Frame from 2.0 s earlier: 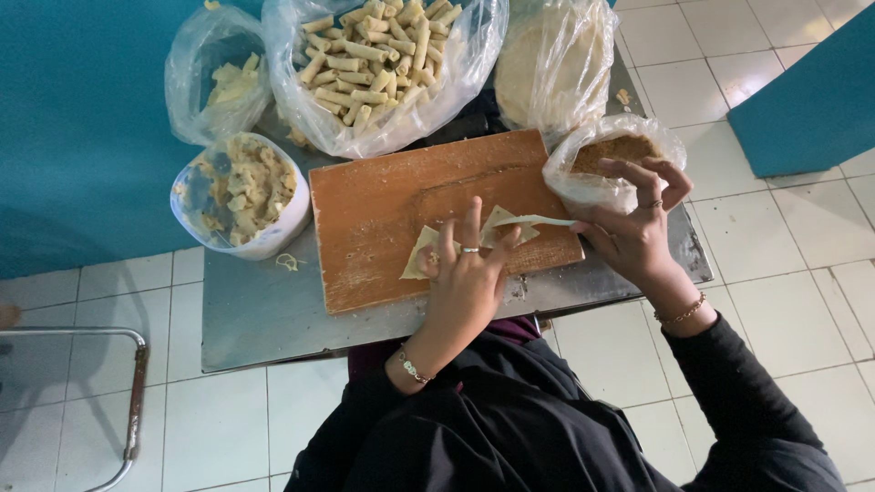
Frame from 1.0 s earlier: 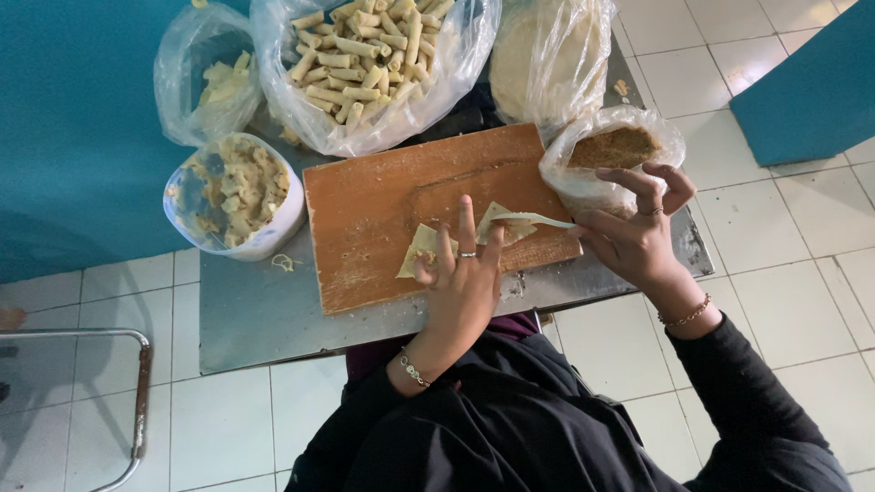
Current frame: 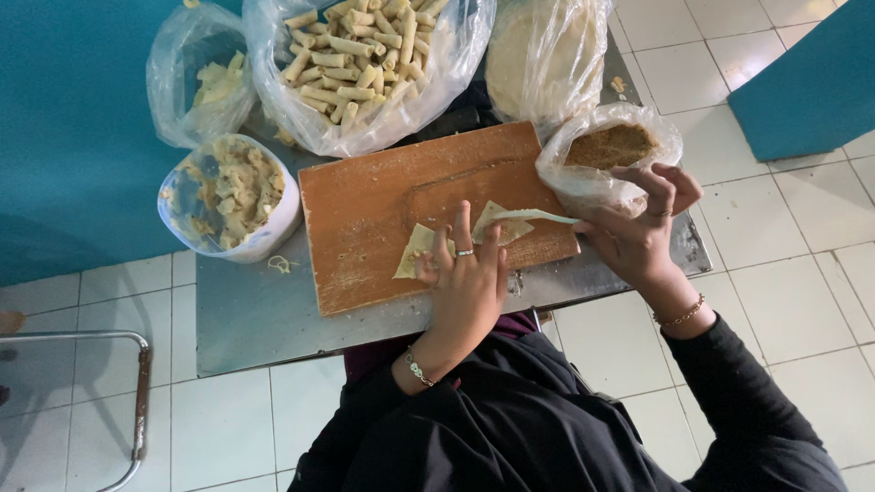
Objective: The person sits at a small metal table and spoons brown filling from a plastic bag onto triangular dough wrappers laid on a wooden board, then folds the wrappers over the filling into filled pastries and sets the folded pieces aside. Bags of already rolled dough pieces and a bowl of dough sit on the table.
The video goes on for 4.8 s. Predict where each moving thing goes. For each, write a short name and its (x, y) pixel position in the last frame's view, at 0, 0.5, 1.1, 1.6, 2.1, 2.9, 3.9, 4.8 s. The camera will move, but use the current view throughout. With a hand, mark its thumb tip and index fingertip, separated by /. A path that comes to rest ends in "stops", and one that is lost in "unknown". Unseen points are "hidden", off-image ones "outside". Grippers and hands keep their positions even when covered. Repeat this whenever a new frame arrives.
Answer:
white plastic spoon: (535, 213) (636, 155) (611, 155) stops
left hand: (500, 256)/(493, 227) (490, 243)/(482, 234) (421, 275)/(402, 269) (423, 260)/(418, 243) (441, 258)/(434, 239) (431, 272)/(431, 255) (431, 264)/(420, 251) (425, 244)/(420, 244)
right hand: (571, 225)/(587, 217) (678, 178)/(687, 193) (455, 260)/(473, 243) (450, 258)/(455, 236) (452, 254)/(456, 218) (455, 275)/(446, 232) (454, 251)/(440, 241) (442, 253)/(430, 241)

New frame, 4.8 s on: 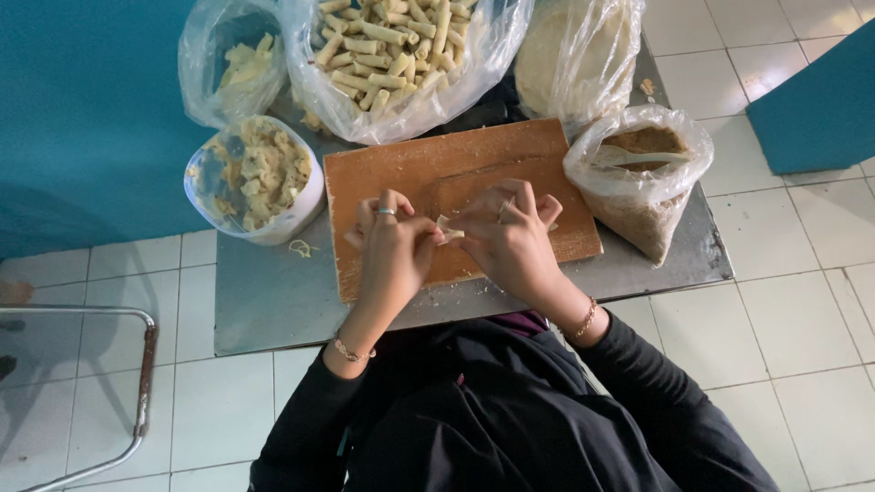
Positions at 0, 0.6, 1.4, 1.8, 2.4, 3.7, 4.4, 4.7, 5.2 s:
triangular dough wrapper with filling: (446, 232) (442, 226) (439, 220) (437, 211) (436, 204) hidden hidden hidden hidden
left hand: (441, 237)/(436, 237) (445, 237)/(440, 228) (426, 235)/(432, 221) (420, 233)/(430, 206) (402, 241)/(405, 219) (501, 229)/(494, 217) (507, 233)/(521, 209) (506, 228)/(510, 211) (511, 243)/(504, 225)
right hand: (458, 247)/(447, 235) (459, 239)/(448, 230) (464, 241)/(446, 218) (464, 223)/(440, 200) (436, 212)/(437, 198) (535, 227)/(549, 220) (529, 226)/(544, 181) (529, 229)/(534, 186) (530, 223)/(524, 185)

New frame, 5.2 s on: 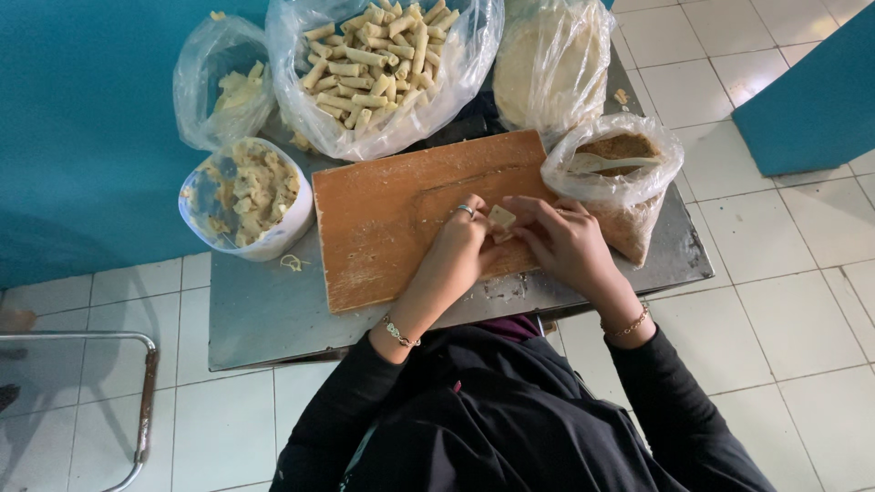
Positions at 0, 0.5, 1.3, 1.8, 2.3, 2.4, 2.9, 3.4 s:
triangular dough wrapper with filling: (500, 224) (497, 219) (499, 221) (496, 217) (498, 217) (499, 219) (496, 210) (486, 199)
left hand: (500, 251)/(493, 234) (500, 229)/(497, 226) (491, 239)/(490, 226) (492, 224)/(488, 219) (486, 229)/(493, 215) (482, 228)/(493, 211) (475, 230)/(485, 205) (446, 257)/(444, 244)
right hand: (517, 231)/(509, 194) (509, 228)/(513, 213) (517, 225)/(513, 218) (508, 226)/(509, 221) (515, 225)/(509, 210) (509, 226)/(511, 211) (517, 223)/(503, 206) (499, 205)/(488, 188)

